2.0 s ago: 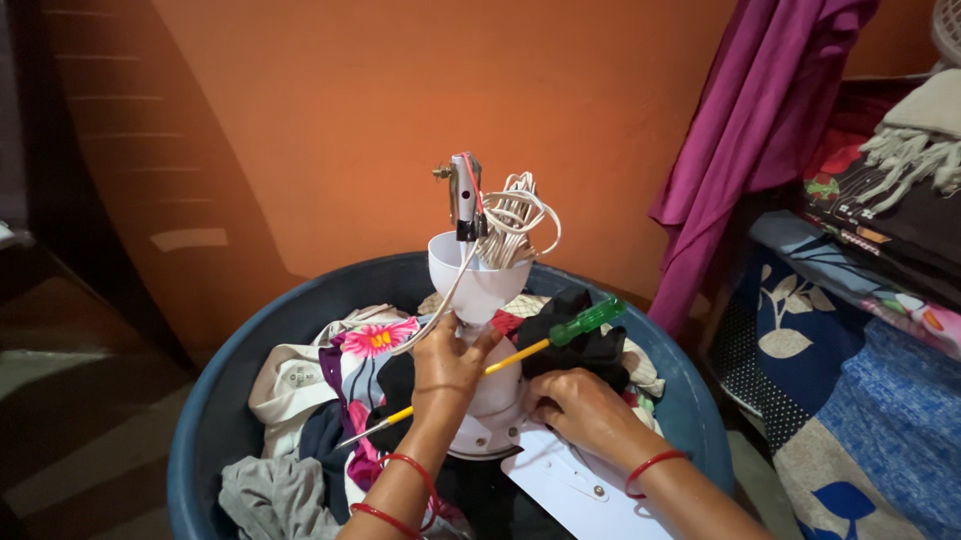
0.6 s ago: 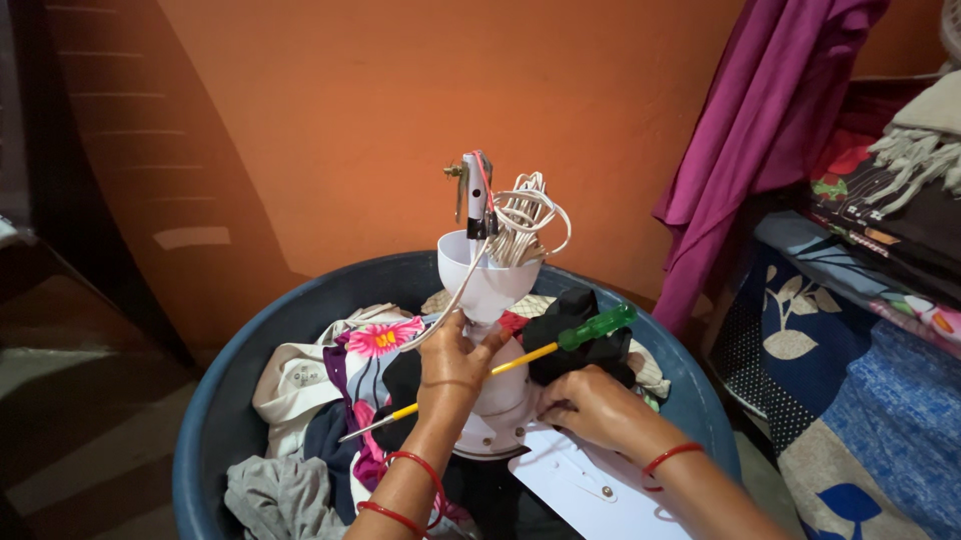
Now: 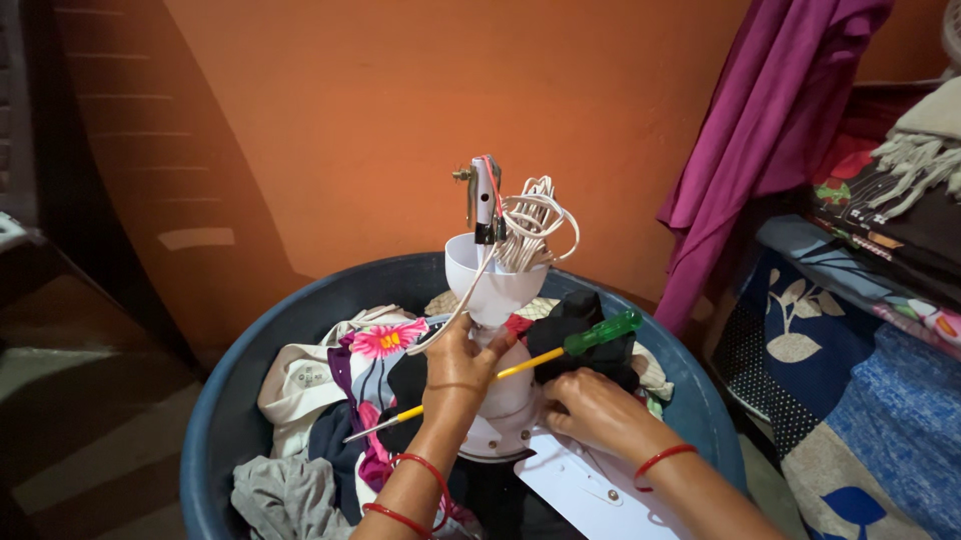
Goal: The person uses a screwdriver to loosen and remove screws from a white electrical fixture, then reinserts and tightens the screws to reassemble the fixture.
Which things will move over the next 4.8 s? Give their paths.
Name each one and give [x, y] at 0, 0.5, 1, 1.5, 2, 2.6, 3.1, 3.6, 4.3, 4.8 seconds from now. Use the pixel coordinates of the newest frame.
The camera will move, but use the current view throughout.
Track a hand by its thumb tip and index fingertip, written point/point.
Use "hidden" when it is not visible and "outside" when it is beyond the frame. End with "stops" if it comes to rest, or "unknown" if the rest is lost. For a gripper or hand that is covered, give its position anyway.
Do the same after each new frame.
right hand: [554, 421]/[553, 412] [532, 421]/[535, 411] [550, 420]/[541, 412] [548, 420]/[539, 416] [548, 411]/[547, 406] [548, 413]/[541, 409] [579, 407]/[571, 398] [558, 504]/[575, 414] [570, 416]/[575, 386] [562, 402]/[552, 391]

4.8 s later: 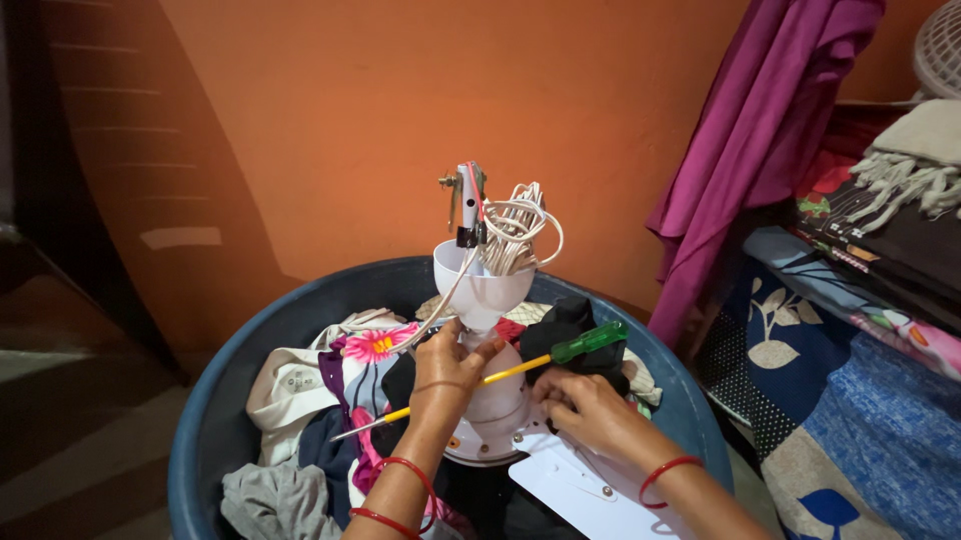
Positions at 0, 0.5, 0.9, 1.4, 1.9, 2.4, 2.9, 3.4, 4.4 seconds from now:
right hand: [552, 407]/[542, 397] [543, 423]/[534, 415] [549, 420]/[537, 417] [549, 423]/[543, 418] [534, 428]/[539, 409] [550, 421]/[544, 417] [543, 425]/[547, 416] [534, 424]/[536, 418] [543, 424]/[538, 414]

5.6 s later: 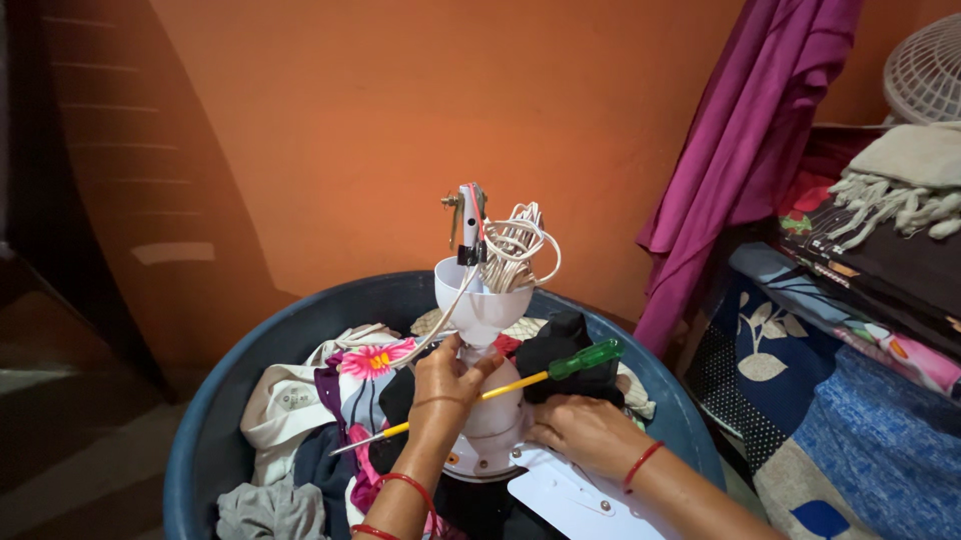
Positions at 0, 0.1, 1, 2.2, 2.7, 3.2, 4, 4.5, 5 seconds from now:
right hand: [529, 439]/[540, 434] [534, 437]/[546, 430] [536, 447]/[525, 437] [535, 438]/[530, 430] [544, 437]/[532, 432] [535, 438]/[525, 429] [539, 438]/[531, 422] [539, 431]/[532, 408] [536, 433]/[531, 416]

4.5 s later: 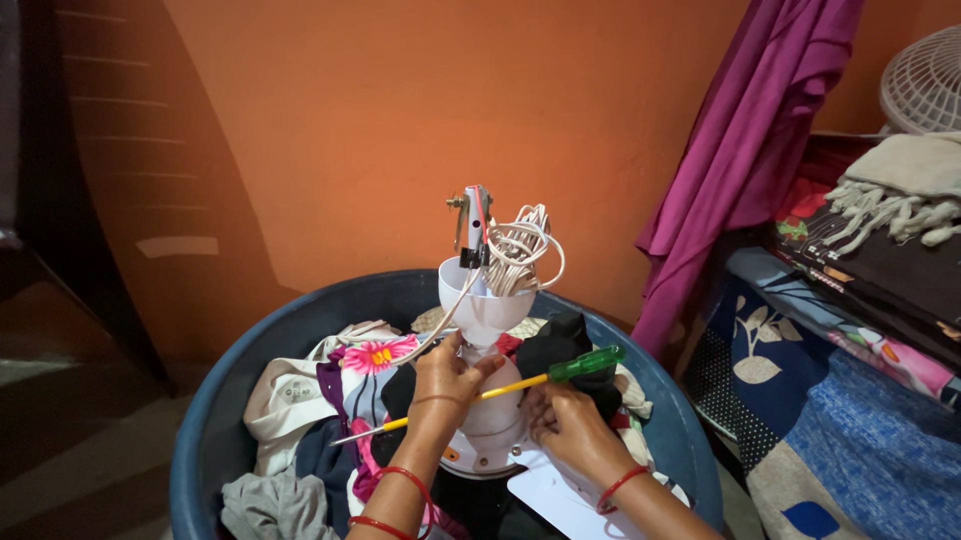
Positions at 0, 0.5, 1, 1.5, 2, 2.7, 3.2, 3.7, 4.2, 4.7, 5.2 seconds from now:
white ceiling fan motor with rod and coiled cord: [482, 353] [479, 352] [482, 353] [483, 353] [481, 353] [482, 352] [482, 351] [478, 359] [474, 373] [458, 382] [453, 386]
screwdriver with green handle and yellow shaft: [506, 388] [503, 389] [506, 390] [506, 391] [506, 391] [505, 390] [505, 390] [496, 376] [496, 403] [485, 426] [482, 446]
left hand: [501, 358]/[475, 344] [499, 359]/[474, 343] [501, 361]/[468, 342] [502, 360]/[477, 343] [501, 361]/[474, 343] [500, 362]/[476, 344] [501, 359]/[473, 338] [514, 346]/[462, 327] [500, 356]/[468, 342] [491, 361]/[462, 357] [486, 363]/[458, 355]
right hand: [538, 430]/[532, 406] [535, 431]/[531, 415] [535, 435]/[537, 427] [531, 442]/[535, 435] [532, 443]/[527, 427] [538, 441]/[532, 431] [538, 433]/[533, 427] [545, 442]/[526, 425] [548, 446]/[535, 434] [524, 456]/[522, 439] [525, 449]/[530, 436]

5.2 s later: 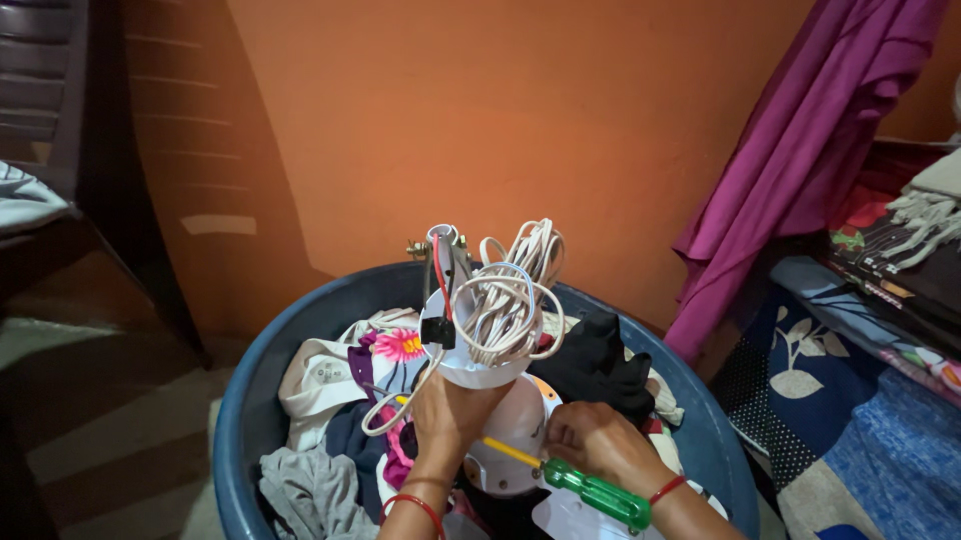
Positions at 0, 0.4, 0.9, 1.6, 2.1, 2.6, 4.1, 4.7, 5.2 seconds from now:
white ceiling fan motor with rod and coiled cord: [483, 388] [483, 388] [488, 384] [491, 379] [493, 379] [493, 377] [481, 423] [468, 414] [464, 414]
screwdriver with green handle and yellow shaft: [510, 451] [511, 447] [513, 443] [515, 436] [515, 435] [518, 433] [509, 501] [511, 490] [504, 487]
white fan blade: [607, 523] [607, 524] [610, 522] [614, 519] [613, 517] [617, 518] [633, 522] [631, 514] [627, 512]
left hand: [519, 367]/[489, 356] [517, 365]/[489, 351] [521, 365]/[490, 352] [527, 363]/[497, 345] [524, 362]/[495, 348] [526, 362]/[498, 346] [490, 410]/[482, 384] [489, 403]/[467, 383] [487, 397]/[467, 378]
right hand: [552, 456]/[558, 442] [546, 457]/[558, 438] [564, 454]/[561, 440] [559, 427]/[552, 438] [544, 461]/[558, 444] [560, 454]/[558, 438] [578, 478]/[590, 476] stops

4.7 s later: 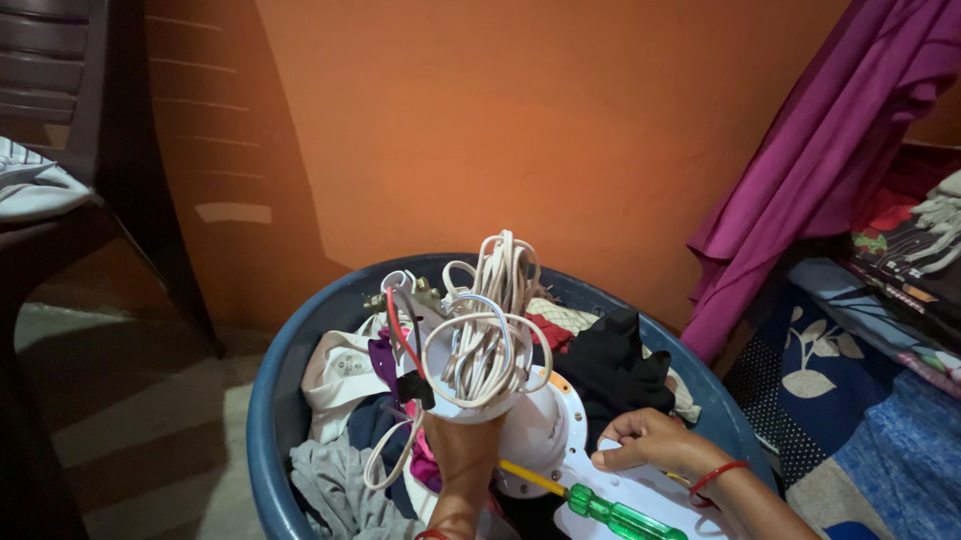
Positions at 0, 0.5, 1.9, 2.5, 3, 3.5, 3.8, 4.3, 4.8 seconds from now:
white fan blade: [646, 503] [642, 501] [637, 511] [632, 515] outside stops
right hand: [596, 462]/[607, 462] [594, 465]/[600, 460] [574, 455]/[567, 433] [568, 456]/[562, 441] [558, 456]/[571, 444] [569, 459]/[559, 444] [567, 459]/[558, 440] [554, 471]/[563, 433] [558, 464]/[579, 445]

